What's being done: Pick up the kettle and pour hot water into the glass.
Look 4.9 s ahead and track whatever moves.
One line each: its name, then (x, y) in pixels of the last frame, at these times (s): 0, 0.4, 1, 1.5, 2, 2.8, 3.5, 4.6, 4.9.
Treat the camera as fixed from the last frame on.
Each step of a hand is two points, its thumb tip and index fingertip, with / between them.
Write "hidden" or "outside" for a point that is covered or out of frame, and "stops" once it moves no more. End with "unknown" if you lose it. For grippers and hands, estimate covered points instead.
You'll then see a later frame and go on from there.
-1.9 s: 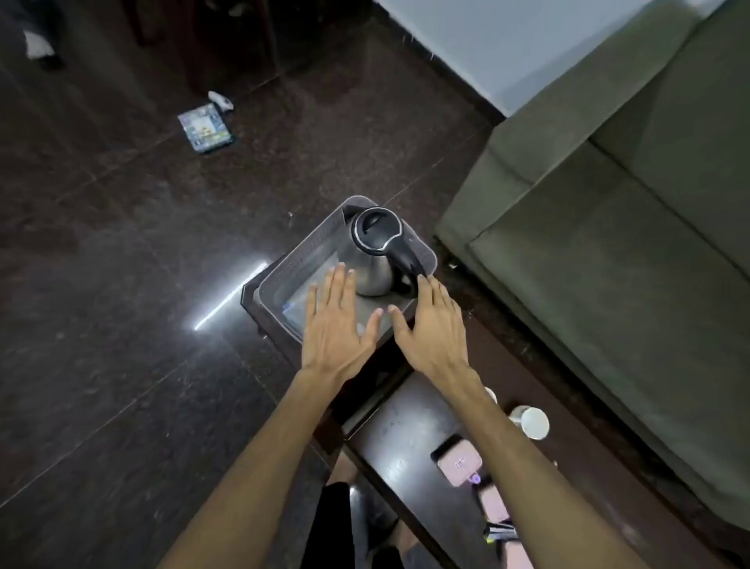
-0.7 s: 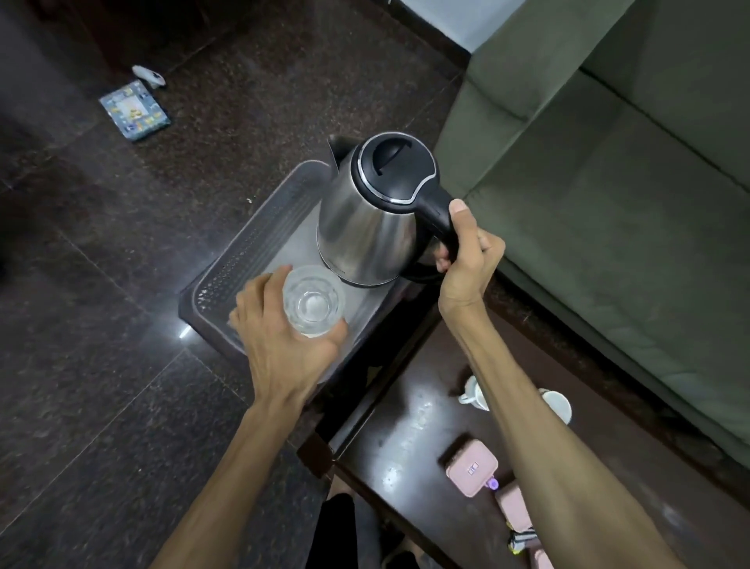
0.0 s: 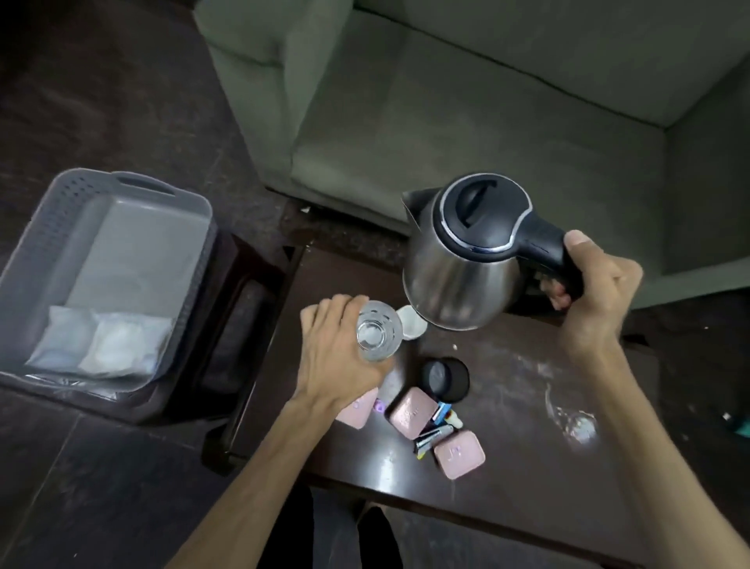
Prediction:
steel electric kettle: (471, 252) (548, 338) (506, 328) (485, 332) (474, 336) (469, 337) (473, 337) (481, 339) (488, 339)
clear drinking glass: (376, 330) (409, 348) (406, 352) (403, 353) stops
left hand: (385, 357)/(365, 305) (413, 374)/(403, 331) (412, 374)/(400, 335) (411, 374)/(396, 336) (409, 377)/(387, 338) (407, 376)/(385, 341) stops
right hand: (565, 233)/(570, 291) (624, 318)/(628, 370) (517, 308)/(563, 325) (482, 318)/(529, 321) (458, 327)/(514, 316) (449, 329)/(507, 322) (454, 326)/(515, 318) (473, 329)/(529, 322) (499, 326)/(547, 328)

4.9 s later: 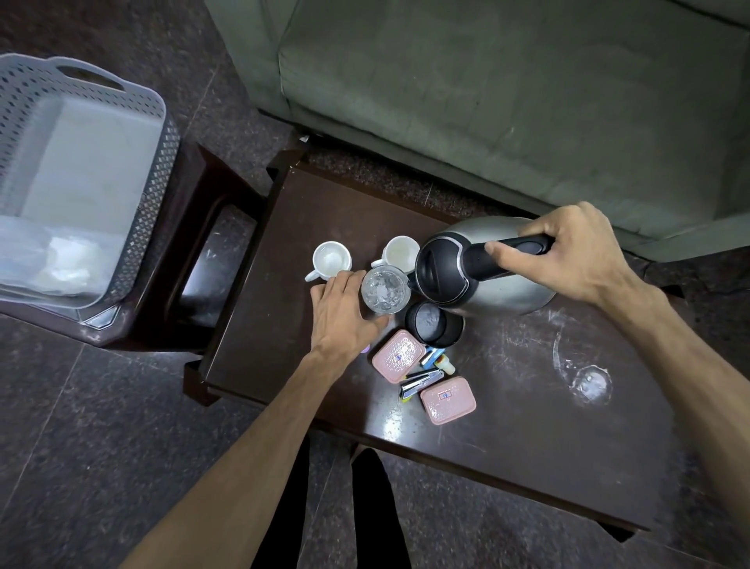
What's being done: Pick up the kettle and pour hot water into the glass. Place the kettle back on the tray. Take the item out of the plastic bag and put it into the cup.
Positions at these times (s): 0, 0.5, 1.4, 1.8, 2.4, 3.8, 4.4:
steel electric kettle: (480, 265) (493, 244) (57, 66) (63, 108) (63, 126) (51, 116) (51, 116)
clear zip bag with blue seal: (56, 257) (56, 257) (56, 257) (56, 257) (56, 257) (67, 249) (26, 190)
folded white tissue: (69, 262) (69, 262) (69, 262) (69, 262) (69, 262) (69, 262) (45, 206)
left hand: (388, 314)/(364, 274) (378, 291)/(361, 263) outside outside outside (88, 281)/(85, 250) outside
right hand: (493, 245)/(555, 250) (559, 191)/(611, 244) outside/(34, 26) outside/(39, 78) (25, 55)/(54, 107) (161, 257)/(154, 253) (80, 237)/(140, 196)

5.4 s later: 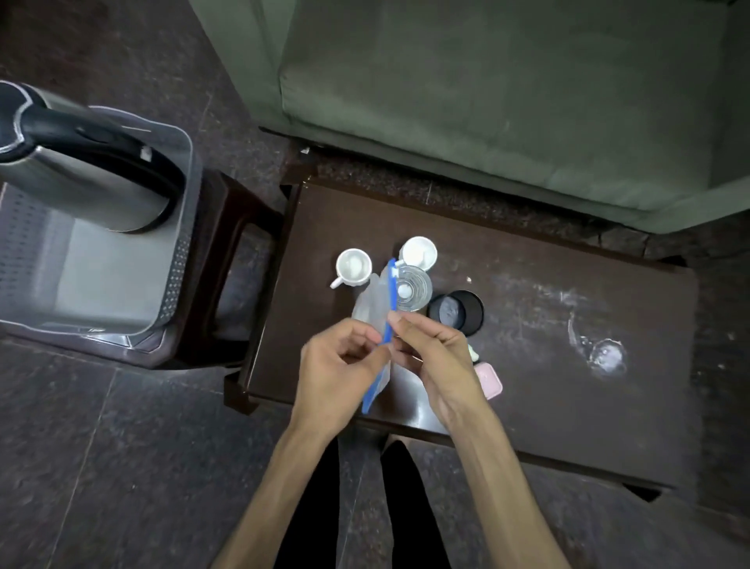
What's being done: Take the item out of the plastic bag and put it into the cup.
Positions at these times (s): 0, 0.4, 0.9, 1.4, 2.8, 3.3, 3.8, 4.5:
clear zip bag with blue seal: (376, 328) (417, 349) (418, 323) (426, 335) (422, 338) (409, 333) (361, 323) (351, 324)
folded white tissue: hidden hidden hidden hidden hidden hidden (394, 335) (464, 310)
left hand: (388, 350)/(382, 346) (414, 338)/(419, 338) (425, 347)/(427, 353) (394, 344)/(399, 349) (335, 326)/(337, 318) (351, 316)/(357, 317) (287, 325)/(300, 323) (281, 319)/(296, 318)
right hand: (389, 321)/(384, 321) (425, 332)/(423, 335) (452, 366)/(438, 349) (435, 343)/(422, 334) unknown

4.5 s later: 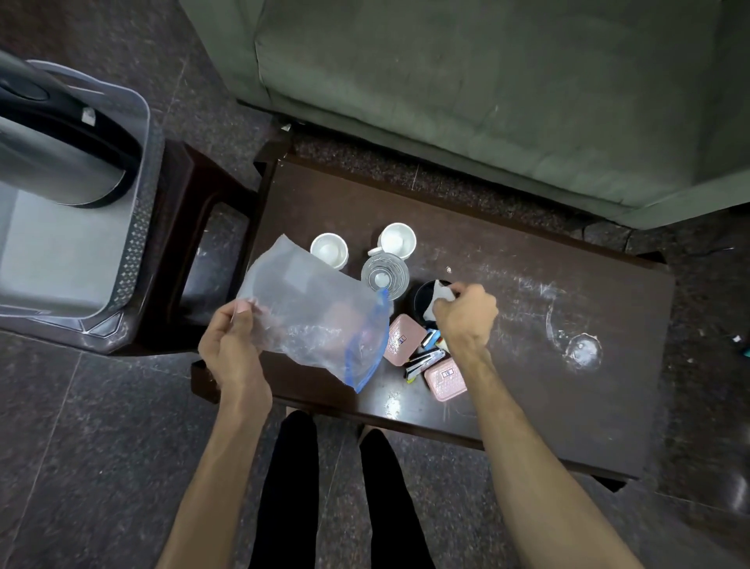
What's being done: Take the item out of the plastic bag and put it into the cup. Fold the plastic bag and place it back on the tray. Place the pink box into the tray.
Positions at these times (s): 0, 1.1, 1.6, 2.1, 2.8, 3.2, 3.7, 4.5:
clear zip bag with blue seal: (319, 312) (297, 313) (266, 303) (188, 278) (84, 261) (93, 258) (76, 258) (40, 260)
left hand: (243, 305)/(258, 305) (232, 321)/(228, 309) (201, 311)/(186, 278) (72, 265)/(79, 263) outside (29, 282)/(32, 273) (20, 267)/(19, 260) (324, 331)/(316, 321)
right hand: (444, 307)/(442, 293) (320, 292)/(333, 269) (280, 298)/(269, 262) (181, 239)/(183, 233) (57, 279)/(74, 229) (46, 293)/(64, 281) (50, 275)/(47, 264) (412, 345)/(416, 346)

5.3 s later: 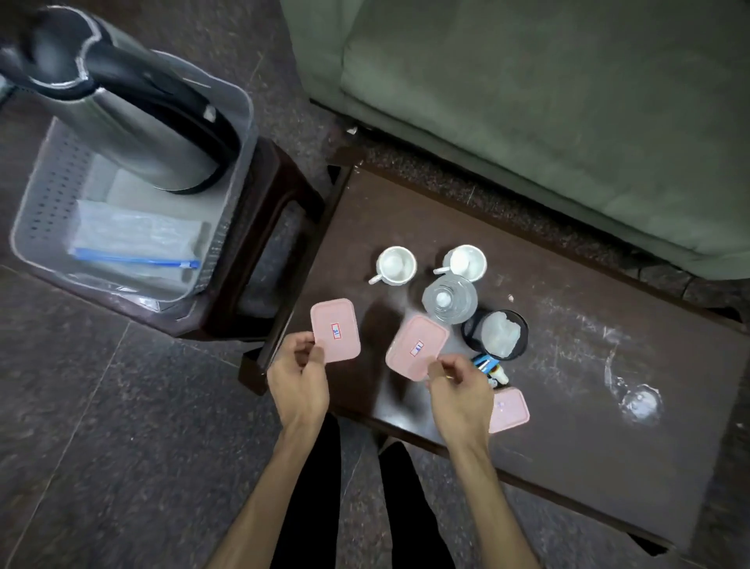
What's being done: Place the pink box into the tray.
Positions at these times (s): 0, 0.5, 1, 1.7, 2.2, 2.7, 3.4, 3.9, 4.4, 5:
small pink box: (335, 330) (118, 243) (167, 263) stops
small pink box: (417, 346) (163, 202) (180, 226) stops
small pink box: (507, 409) (507, 409) (507, 409) (507, 409) (507, 409) (500, 406) (452, 379) (214, 280) (69, 219) (130, 223)
left hand: (320, 349)/(321, 337) (107, 271)/(63, 249) (148, 277)/(129, 271) (161, 282)/(135, 270) (381, 349)/(385, 343) (462, 405)/(460, 393) (437, 375)/(434, 372) (194, 304)/(187, 295) (51, 252)/(33, 202) (100, 233)/(116, 187)
right hand: (432, 363)/(428, 366) (194, 201)/(195, 206) (201, 217)/(202, 215) (206, 227)/(207, 222) (418, 339)/(417, 331) (487, 407)/(518, 403) (482, 382)/(478, 375) (424, 383)/(423, 378) (314, 301)/(306, 293) (326, 333)/(315, 326)

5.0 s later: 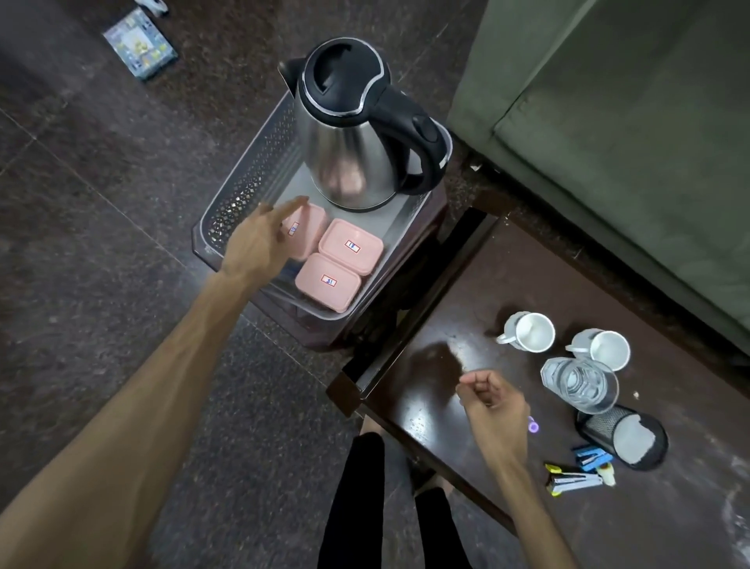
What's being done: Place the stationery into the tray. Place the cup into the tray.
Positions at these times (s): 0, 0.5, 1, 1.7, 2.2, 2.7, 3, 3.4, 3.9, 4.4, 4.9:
blue stapler: (593, 458) (593, 458) (593, 458) (595, 457) (586, 469) (435, 334) (316, 262) (315, 282) stops
grey and yellow stapler: (573, 479) (573, 479) (573, 479) (590, 491) (600, 498) (478, 354) (355, 247) (336, 260) (340, 265) stops
small white cup: (605, 350) (605, 350) (605, 350) (605, 350) (605, 350) (605, 350) (605, 350) (605, 350) (605, 350) (605, 350) (612, 327)
left hand: (279, 235)/(304, 195) (393, 311)/(402, 298) (549, 454)/(553, 431) (596, 466)/(577, 444) (582, 487)/(569, 471) (447, 347)/(426, 354) (334, 271)/(304, 280) (335, 292)/(302, 305) (397, 322)/(395, 322) (545, 367)/(549, 341) (540, 340)/(530, 337)
right hand: (462, 390)/(459, 382) (548, 445)/(547, 441) (595, 480)/(594, 495) (586, 482)/(586, 495) (606, 499)/(605, 503) (479, 365)/(483, 356) (343, 262)/(363, 253) (325, 274)/(345, 253) (440, 318)/(436, 310) (652, 377)/(629, 355) (608, 350)/(606, 344)

